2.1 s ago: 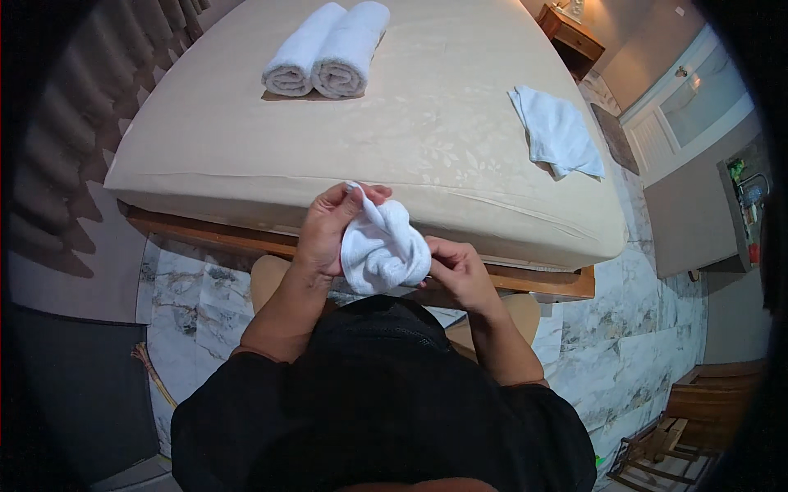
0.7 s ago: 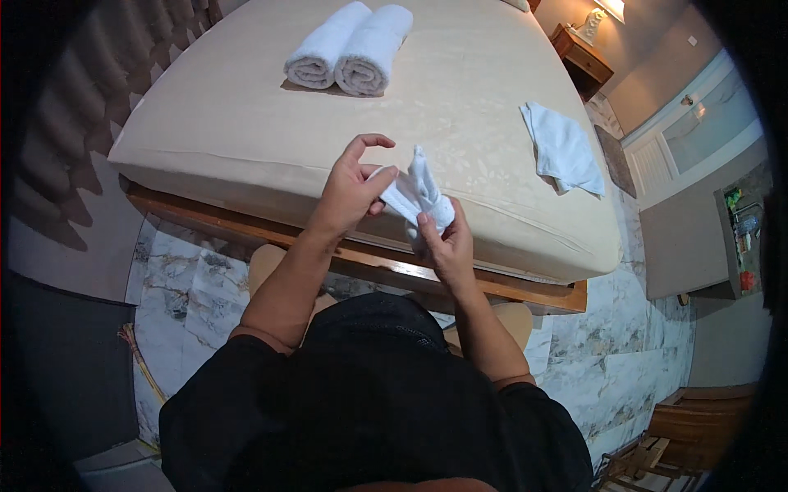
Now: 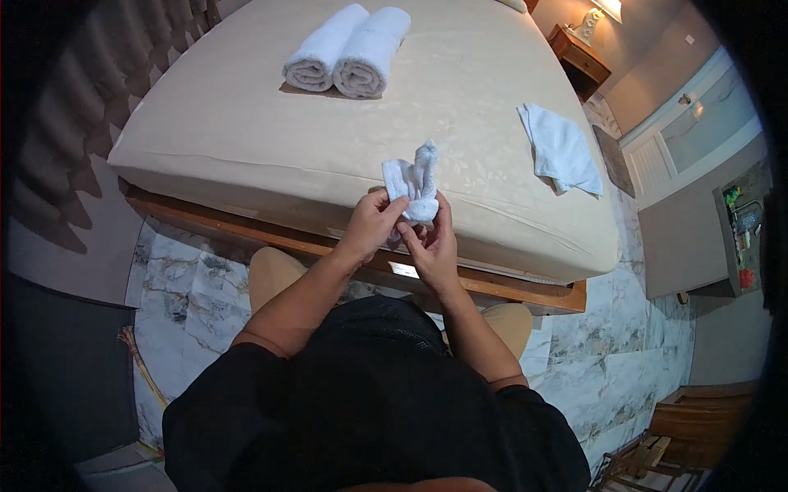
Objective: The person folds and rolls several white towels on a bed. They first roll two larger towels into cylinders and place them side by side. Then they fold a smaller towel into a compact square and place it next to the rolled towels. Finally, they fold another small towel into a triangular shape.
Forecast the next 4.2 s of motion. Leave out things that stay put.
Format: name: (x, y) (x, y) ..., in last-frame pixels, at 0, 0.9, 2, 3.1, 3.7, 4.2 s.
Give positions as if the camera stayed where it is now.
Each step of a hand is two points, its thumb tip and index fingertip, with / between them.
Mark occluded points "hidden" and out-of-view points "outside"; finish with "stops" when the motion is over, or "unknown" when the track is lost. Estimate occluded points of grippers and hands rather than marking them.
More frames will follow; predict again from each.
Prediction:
small white towel: (414, 189) (395, 199) (401, 217) (390, 208) (415, 214) (413, 209)
left hand: (406, 198)/(414, 199) (404, 205)/(405, 200) (408, 232)/(423, 198) (396, 209)/(400, 195) (418, 221)/(424, 202) (419, 219)/(419, 192)
right hand: (403, 225)/(432, 188) (416, 229)/(410, 214) (401, 234)/(396, 208) (422, 227)/(420, 217) (455, 203)/(452, 197) (428, 218)/(430, 209)

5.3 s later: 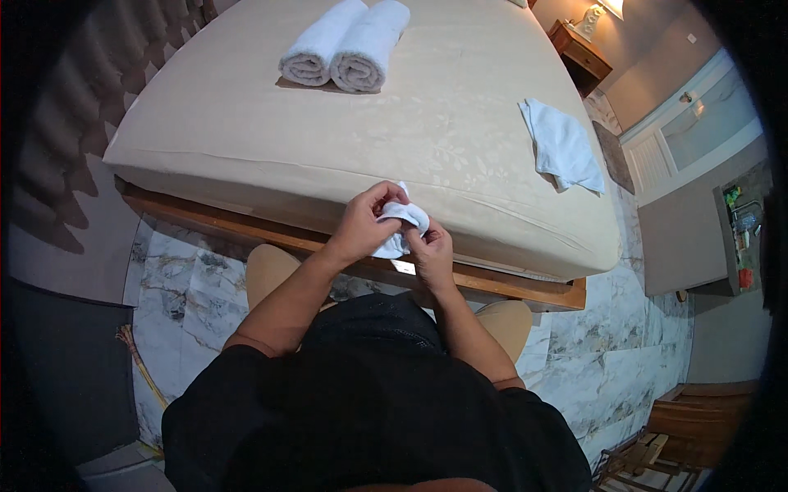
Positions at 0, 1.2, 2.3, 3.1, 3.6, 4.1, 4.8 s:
left hand: (402, 218)/(404, 201) (399, 212)/(393, 192) (404, 224)/(400, 196) (405, 231)/(411, 196) (410, 234)/(400, 212) (383, 223)/(387, 224) (387, 236)/(393, 236)
right hand: (405, 225)/(404, 208) (408, 235)/(404, 215) (406, 220)/(406, 217) (421, 224)/(431, 222) (412, 241)/(412, 219) (403, 233)/(411, 217) (400, 236)/(407, 220)

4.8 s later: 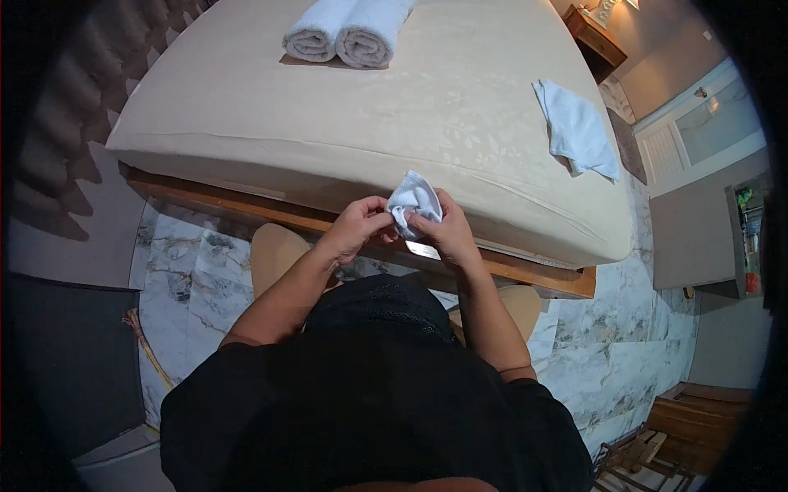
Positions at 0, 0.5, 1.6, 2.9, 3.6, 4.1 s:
small white towel: (414, 205) (413, 213) (414, 204) (410, 195) (412, 186) (410, 165)
left hand: (394, 216)/(401, 216) (392, 226)/(405, 218) (397, 217)/(402, 222) (408, 194)/(417, 190) (380, 172)/(411, 184) (380, 162)/(407, 165)
right hand: (407, 215)/(415, 199) (410, 224)/(412, 203) (415, 217)/(418, 200) (428, 184)/(430, 188) (442, 160)/(433, 159) (401, 206)/(421, 162)

